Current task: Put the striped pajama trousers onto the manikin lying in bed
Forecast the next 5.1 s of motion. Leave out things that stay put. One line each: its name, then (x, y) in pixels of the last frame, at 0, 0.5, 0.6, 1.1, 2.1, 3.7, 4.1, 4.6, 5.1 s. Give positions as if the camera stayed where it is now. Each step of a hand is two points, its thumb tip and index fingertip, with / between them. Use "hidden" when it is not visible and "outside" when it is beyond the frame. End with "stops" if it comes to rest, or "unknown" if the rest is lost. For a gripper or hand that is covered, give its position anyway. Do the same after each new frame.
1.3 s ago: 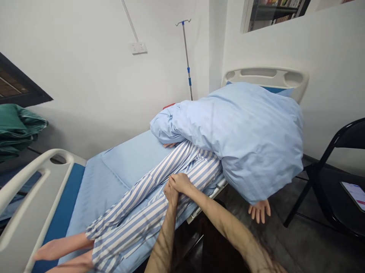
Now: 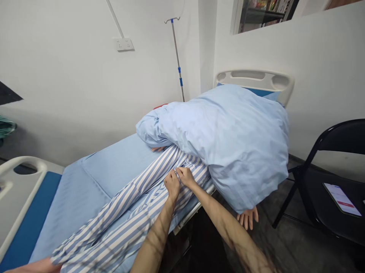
blue and white striped pajama trousers: (143, 205) (142, 206) (143, 204) (152, 198) (152, 202) (151, 203) (149, 203) stops
left hand: (172, 170)/(176, 177) (180, 171)/(186, 175) (180, 171)/(186, 176) (122, 202)/(121, 217) (86, 251)/(93, 252) (102, 233)/(107, 239) (94, 236)/(97, 245) (112, 225)/(117, 234) (115, 222)/(117, 233)
right hand: (175, 168)/(178, 177) (177, 167)/(180, 173) (181, 165)/(183, 170) (186, 163)/(188, 169) (75, 258)/(81, 263) (99, 230)/(102, 239) (111, 223)/(114, 232) (113, 214)/(116, 226) (124, 214)/(127, 222)

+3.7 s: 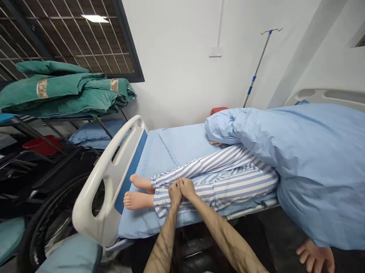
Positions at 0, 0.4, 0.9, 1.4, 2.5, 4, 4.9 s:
left hand: (179, 182)/(181, 187) (175, 180)/(178, 187) (186, 180)/(189, 188) (188, 180)/(190, 187) (204, 172)/(206, 179) (224, 175)/(225, 179) (240, 169)/(243, 176)
right hand: (179, 178)/(178, 186) (185, 179)/(184, 186) (189, 173)/(190, 182) (194, 178)/(193, 184) (212, 170)/(213, 180) (227, 173)/(228, 177) (240, 167)/(239, 172)

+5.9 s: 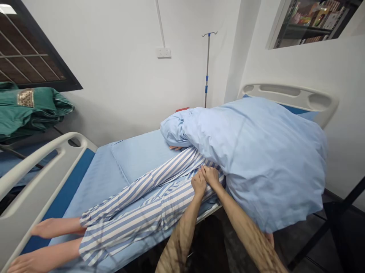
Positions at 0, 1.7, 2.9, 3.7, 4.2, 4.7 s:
left hand: (198, 170)/(204, 176) (97, 215)/(106, 219) (110, 212)/(112, 222) (124, 209)/(128, 212) unknown
right hand: (202, 165)/(203, 170) (103, 218)/(103, 229) (117, 210)/(117, 220) (123, 209)/(129, 210) (134, 198)/(134, 205) unknown

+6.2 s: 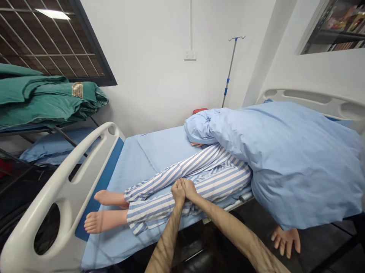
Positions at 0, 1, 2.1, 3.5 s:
left hand: (178, 178)/(182, 187) (185, 176)/(190, 183) unknown
right hand: (180, 179)/(179, 186) (187, 176)/(186, 182) (192, 175)/(192, 181) (204, 168)/(204, 176)

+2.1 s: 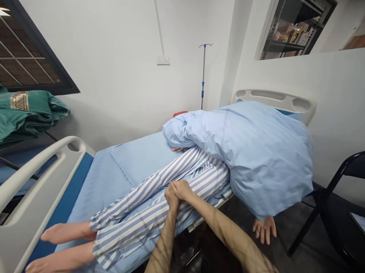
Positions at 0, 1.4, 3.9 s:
right hand: (172, 184)/(173, 190) (184, 174)/(185, 184) (195, 172)/(195, 178)

